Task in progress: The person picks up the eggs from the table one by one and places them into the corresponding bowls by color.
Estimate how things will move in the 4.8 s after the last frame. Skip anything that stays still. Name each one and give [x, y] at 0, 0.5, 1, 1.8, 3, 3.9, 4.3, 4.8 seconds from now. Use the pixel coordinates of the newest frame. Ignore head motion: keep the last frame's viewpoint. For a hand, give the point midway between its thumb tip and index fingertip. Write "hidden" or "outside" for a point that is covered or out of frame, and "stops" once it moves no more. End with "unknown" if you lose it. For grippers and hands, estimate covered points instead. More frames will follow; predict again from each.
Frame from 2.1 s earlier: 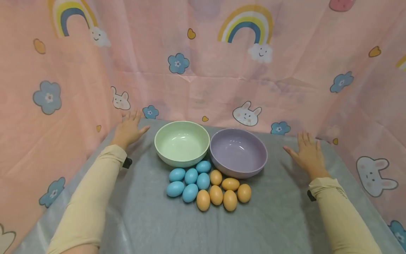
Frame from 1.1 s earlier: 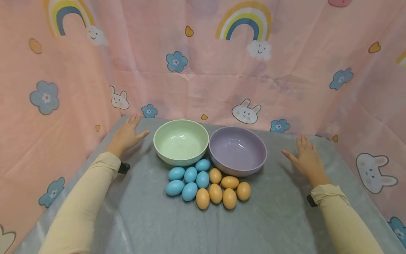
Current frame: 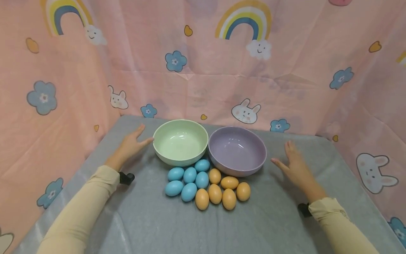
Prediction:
left hand: [156, 131] [160, 134] [160, 136] stops
right hand: [284, 150] [281, 151] [278, 156] [268, 169] [254, 183] [250, 187] stops

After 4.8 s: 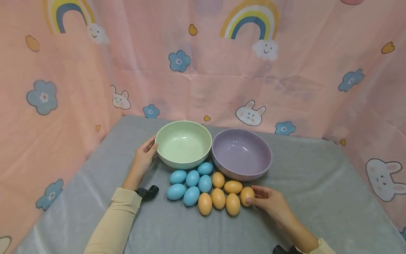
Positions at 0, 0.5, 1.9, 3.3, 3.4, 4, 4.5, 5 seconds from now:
orange egg: [247, 196] [248, 197] [239, 188] [232, 170] [233, 169] [228, 160] [223, 155] [215, 149]
right hand: [253, 192] [254, 191] [244, 183] [237, 164] [237, 163] [234, 155] [229, 150] [220, 144]

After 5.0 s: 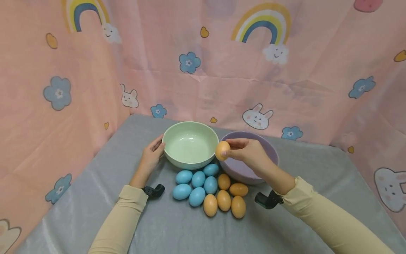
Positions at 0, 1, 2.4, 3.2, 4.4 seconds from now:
orange egg: [223, 150] [208, 141] [192, 133] [188, 140] [186, 151]
right hand: [228, 146] [214, 137] [198, 130] [194, 137] [192, 148]

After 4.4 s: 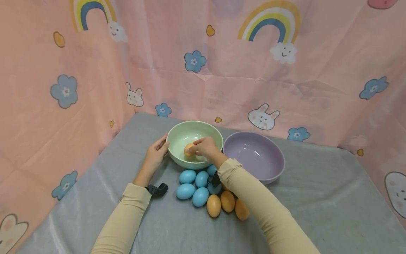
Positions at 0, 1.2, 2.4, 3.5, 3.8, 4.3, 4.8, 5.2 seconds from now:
right hand: [196, 147] [194, 152] [194, 153] [195, 152] [195, 150] [199, 143] [213, 142] [223, 149]

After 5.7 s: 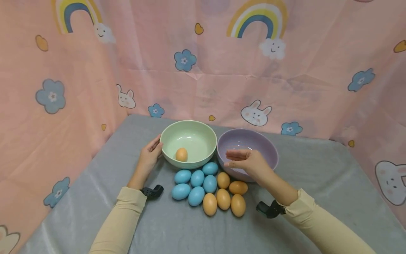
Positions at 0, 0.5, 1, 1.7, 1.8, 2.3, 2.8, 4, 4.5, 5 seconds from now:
right hand: [231, 157] [238, 166] [244, 173] [251, 186] [251, 188] [251, 195] [248, 198] [245, 199] stops

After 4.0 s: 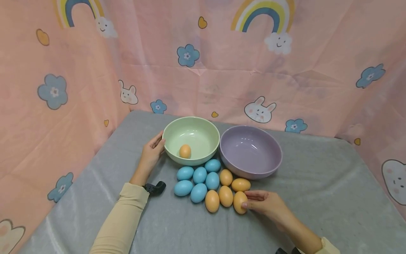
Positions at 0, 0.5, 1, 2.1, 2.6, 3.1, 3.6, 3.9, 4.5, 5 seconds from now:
orange egg: [240, 202] [240, 202] [240, 202] [240, 200] [241, 193] [239, 186] [238, 176] [238, 173] [232, 165] [226, 155]
right hand: [248, 197] [247, 198] [248, 199] [248, 195] [249, 188] [246, 181] [245, 171] [245, 167] [239, 160] [234, 151]

